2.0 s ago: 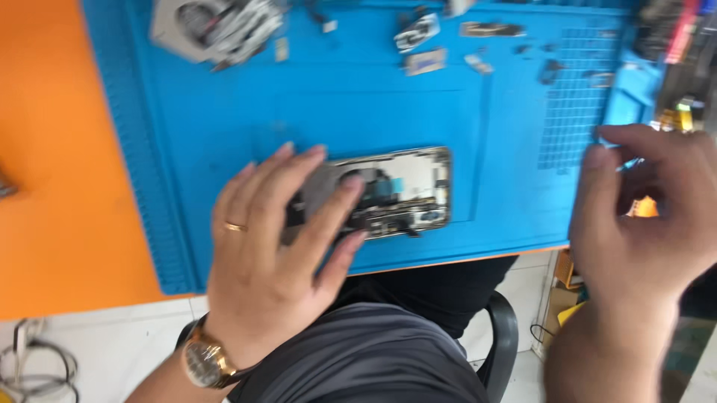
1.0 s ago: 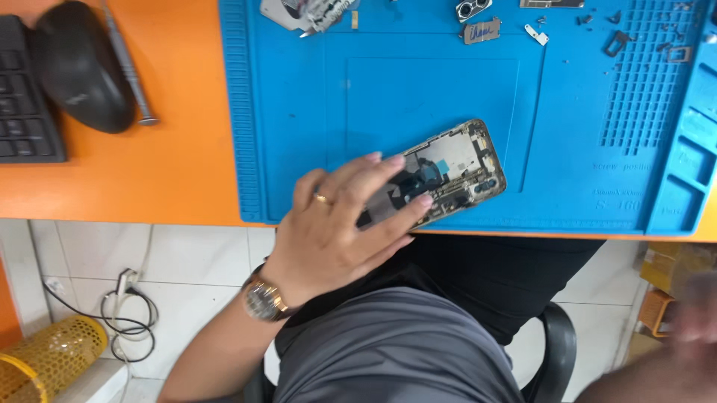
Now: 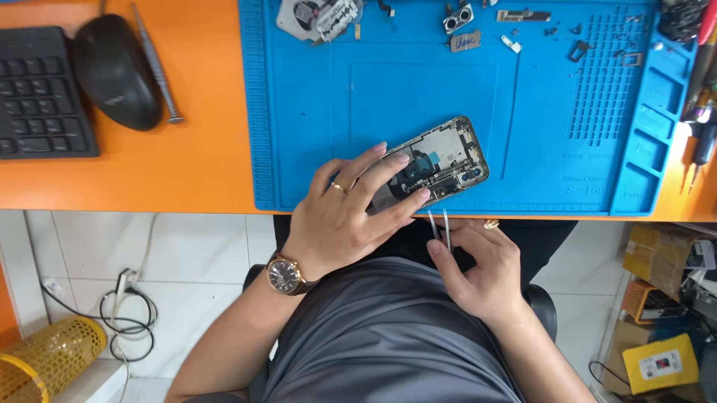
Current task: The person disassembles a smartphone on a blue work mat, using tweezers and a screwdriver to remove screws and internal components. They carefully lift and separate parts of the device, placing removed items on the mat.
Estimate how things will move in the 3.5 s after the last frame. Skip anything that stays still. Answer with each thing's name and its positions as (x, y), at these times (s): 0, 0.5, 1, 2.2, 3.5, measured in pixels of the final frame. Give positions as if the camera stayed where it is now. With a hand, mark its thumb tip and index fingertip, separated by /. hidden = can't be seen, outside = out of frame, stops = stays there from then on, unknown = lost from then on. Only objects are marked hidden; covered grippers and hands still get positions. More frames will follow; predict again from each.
opened smartphone chassis: (423, 169) (424, 167) (422, 170) (423, 171) (392, 137)
silver metal tweezers: (441, 233) (440, 231) (441, 231) (708, 139) (708, 139)
left hand: (413, 205)/(427, 190) (411, 200)/(428, 187) (413, 205)/(428, 187) (408, 219)/(438, 153) (423, 183)/(344, 85)
right hand: (436, 240)/(446, 251) (436, 237)/(449, 248) (437, 237)/(451, 251) (704, 112)/outside (431, 160)/(433, 162)

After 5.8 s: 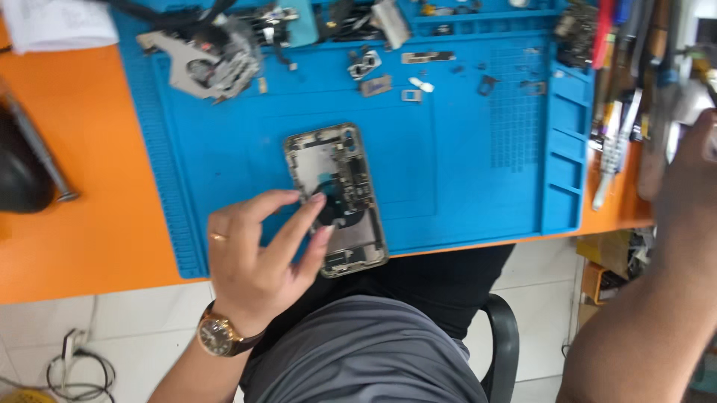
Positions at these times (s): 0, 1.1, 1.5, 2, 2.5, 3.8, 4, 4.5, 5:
opened smartphone chassis: (336, 199) (352, 201) stops
yellow-handled precision screwdriver: hidden (424, 165) (422, 165) (401, 155) (388, 160) (455, 123) (453, 139) (435, 159) (437, 167)
left hand: (328, 228)/(321, 201) (378, 272)/(352, 180) (378, 274)/(353, 181) (359, 278)/(338, 197) (351, 278)/(331, 215) (334, 141)/(338, 109) (319, 114)/(331, 100) (342, 121)/(337, 113) (343, 127)/(340, 127)

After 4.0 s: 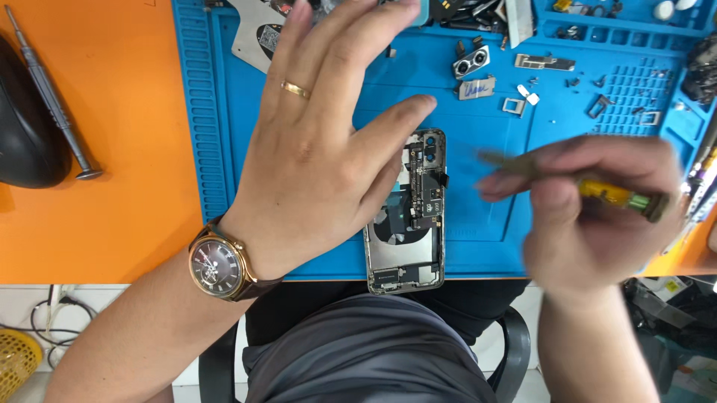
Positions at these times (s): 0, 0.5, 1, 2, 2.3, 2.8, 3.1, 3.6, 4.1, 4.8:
yellow-handled precision screwdriver: (577, 184) (533, 193) (529, 201) (541, 207) (569, 187) (595, 198) (528, 231) (508, 241) (549, 192) (529, 242)
left hand: (400, 117)/(423, 106) (428, 131)/(426, 123) (430, 140)/(425, 138) (443, 148)/(416, 166) (458, 135)/(426, 163) (460, 141)/(442, 144) (460, 142)/(446, 141) (473, 150)/(464, 129) (459, 84)/(466, 53) (414, 39)/(439, 46)
right hand: (545, 181)/(554, 154) (507, 191)/(519, 173) (499, 201)/(514, 183) (510, 205)/(541, 182) (561, 183)/(565, 163) (591, 196)/(576, 174) (503, 233)/(513, 215) (472, 235)/(490, 215) (535, 185)/(548, 170) (515, 243)/(530, 224)

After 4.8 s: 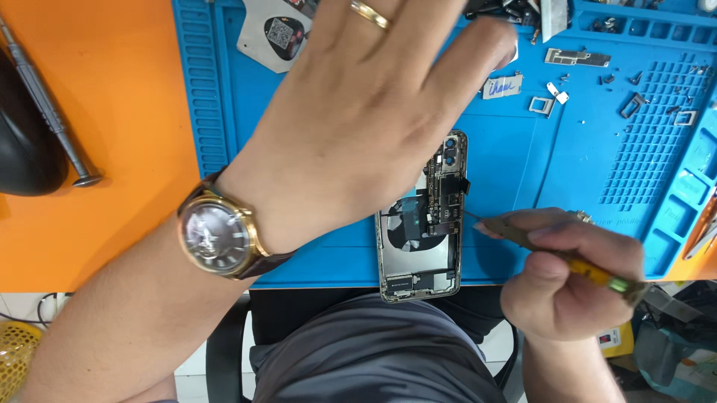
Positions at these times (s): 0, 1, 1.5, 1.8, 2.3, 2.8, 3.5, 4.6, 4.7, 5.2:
yellow-handled precision screwdriver: (555, 255) (530, 211) (519, 193) (509, 231) (596, 225) (546, 158) (514, 284) (513, 237) (514, 230) (519, 212)
left hand: (437, 38)/(467, 47) (464, 89)/(497, 73) (472, 117)/(489, 104) (466, 172)/(465, 155) (413, 106)/(432, 91) (442, 106)/(445, 111) (418, 114)/(473, 91) (424, 106)/(481, 95) (426, 104)/(479, 95) (442, 92)/(472, 96)
right hand: (541, 258)/(553, 235) (482, 200)/(481, 171) (495, 207)/(485, 166) (476, 248)/(492, 224) (539, 213)/(550, 199) (525, 142)/(526, 128) (485, 288)/(503, 286) (503, 245)/(504, 233) (501, 243)/(503, 229) (507, 208)/(514, 187)

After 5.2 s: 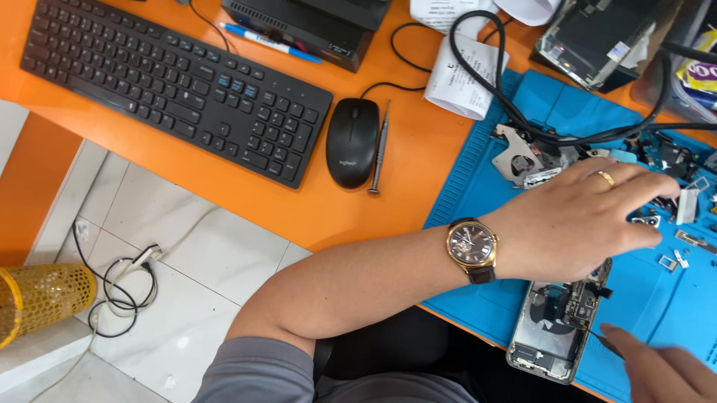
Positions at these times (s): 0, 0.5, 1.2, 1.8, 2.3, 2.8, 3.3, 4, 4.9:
yellow-handled precision screwdriver: (622, 354) (652, 380) (674, 388) (667, 389) (659, 383) (651, 373) (649, 372) outside outside
left hand: (615, 228)/(636, 237) (603, 226)/(635, 242) (592, 231)/(624, 232) (591, 233)/(630, 232) (590, 232)/(630, 232) (593, 235)/(630, 235) (611, 254)/(641, 245) (604, 312)/(597, 321) (601, 321)/(595, 322)
right hand: (612, 345)/(619, 331) (651, 385)/(638, 372) (651, 363)/(652, 377) (644, 365)/(648, 376) (604, 391)/(607, 348) (636, 386)/(627, 370) (643, 383)/(635, 371) outside (672, 401)/outside

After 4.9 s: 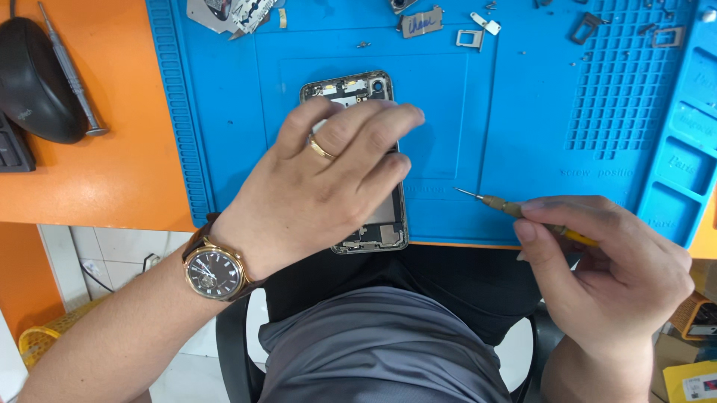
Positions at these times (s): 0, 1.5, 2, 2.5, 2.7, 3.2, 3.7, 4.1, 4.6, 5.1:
silver metal tweezers: outside outside (682, 194) (588, 230) (545, 246) (480, 265) (465, 260) stops
left hand: (398, 155)/(388, 161) (282, 117)/(289, 58) (339, 222)/(335, 195) (385, 266)/(353, 159) (378, 261)/(348, 166) (358, 245)/(347, 179) (363, 253)/(348, 179) stops
right hand: (519, 214)/(532, 211) outside/(697, 202) unknown

